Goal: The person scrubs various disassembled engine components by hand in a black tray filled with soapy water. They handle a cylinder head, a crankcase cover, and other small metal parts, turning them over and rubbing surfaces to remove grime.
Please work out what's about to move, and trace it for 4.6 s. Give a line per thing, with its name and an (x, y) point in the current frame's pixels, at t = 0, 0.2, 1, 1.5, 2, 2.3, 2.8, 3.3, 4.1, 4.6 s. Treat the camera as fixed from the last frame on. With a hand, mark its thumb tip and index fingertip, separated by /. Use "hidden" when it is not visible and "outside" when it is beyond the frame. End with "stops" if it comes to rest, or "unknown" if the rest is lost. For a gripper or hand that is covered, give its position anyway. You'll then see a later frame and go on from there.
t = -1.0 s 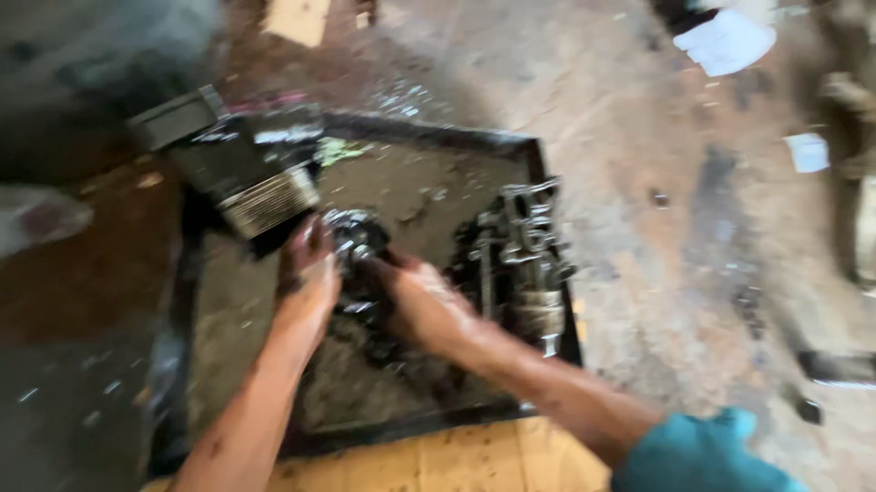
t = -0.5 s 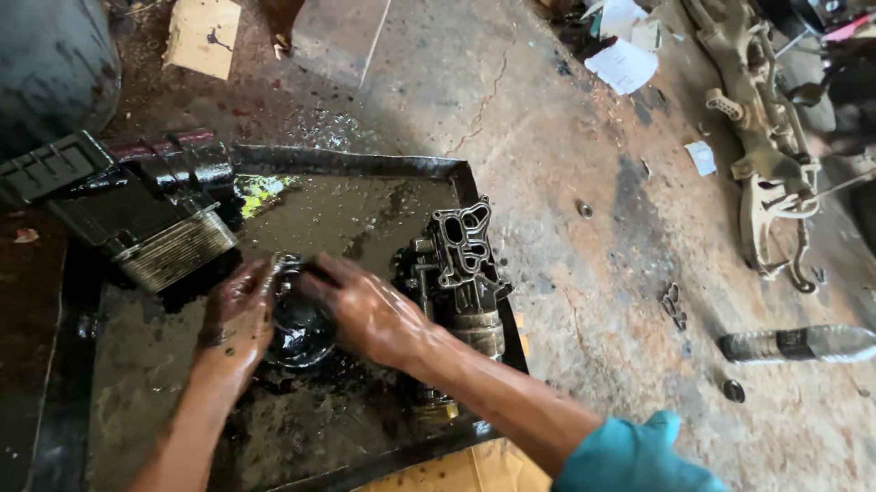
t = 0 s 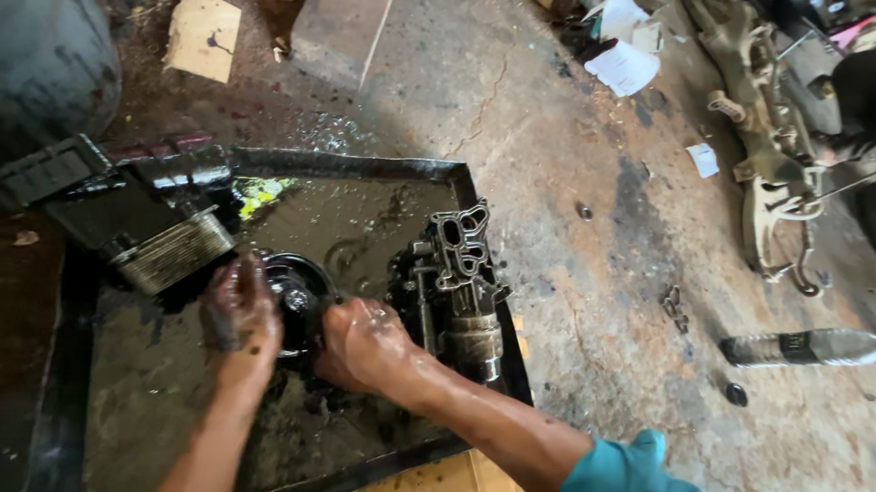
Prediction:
round black pulley pump: (292, 303) (298, 306) (279, 346) (236, 342) (221, 352) (252, 345) (272, 359) (224, 343) (181, 359) (272, 338)
dark oily scrubbing rag: (318, 342) (302, 317) (306, 303) (348, 305) (281, 244) (336, 283) (298, 302) (328, 341) (298, 289) (306, 258)
left hand: (254, 267)/(264, 289) (265, 272)/(272, 274) (266, 294)/(274, 292) (227, 329)/(196, 301) (291, 378)/(254, 316) (245, 324)/(245, 313) (251, 325)/(236, 313) (184, 323)/(225, 315) (124, 366)/(168, 332) (233, 333)/(264, 318)
right hand: (330, 353)/(341, 338) (300, 327)/(312, 316) (328, 329)/(282, 307) (360, 281)/(347, 289) (291, 276)/(266, 238) (343, 296)/(326, 260) (298, 349)/(265, 289) (340, 349)/(318, 323) (307, 269)/(306, 277) (308, 244)/(307, 231)

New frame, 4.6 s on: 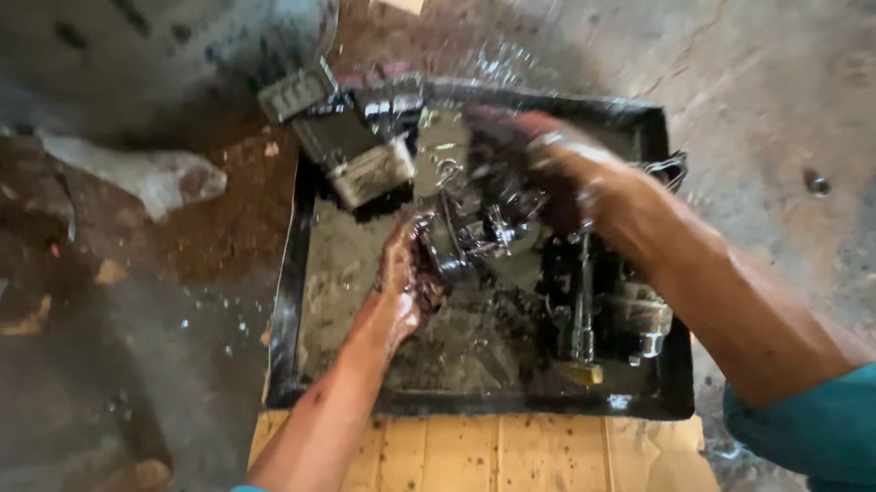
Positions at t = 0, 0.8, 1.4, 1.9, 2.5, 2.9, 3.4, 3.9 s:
round black pulley pump: (463, 230) (502, 199) (561, 140) stops
black housing with finned oil cooler: (348, 137) (348, 137) (339, 123) (347, 145) (360, 186) (394, 189) (386, 201) (402, 174)
dark oily scrubbing rag: (504, 157) (528, 154) (562, 106) (454, 162) (473, 165) (377, 118) (365, 132) (422, 207)
left hand: (421, 221)/(446, 214) (496, 175)/(460, 152) (313, 73)/(304, 48) (332, 138)/(331, 106) (339, 198)/(324, 178) (358, 199)/(340, 168) (362, 232)/(362, 192) (383, 201)/(356, 171)
right hand: (512, 141)/(508, 130) (550, 182)/(526, 130) (565, 134)/(557, 91) (457, 213)/(464, 190) (472, 145)/(484, 126) (370, 128)/(352, 110) (383, 129)/(377, 111) (437, 237)/(405, 194)

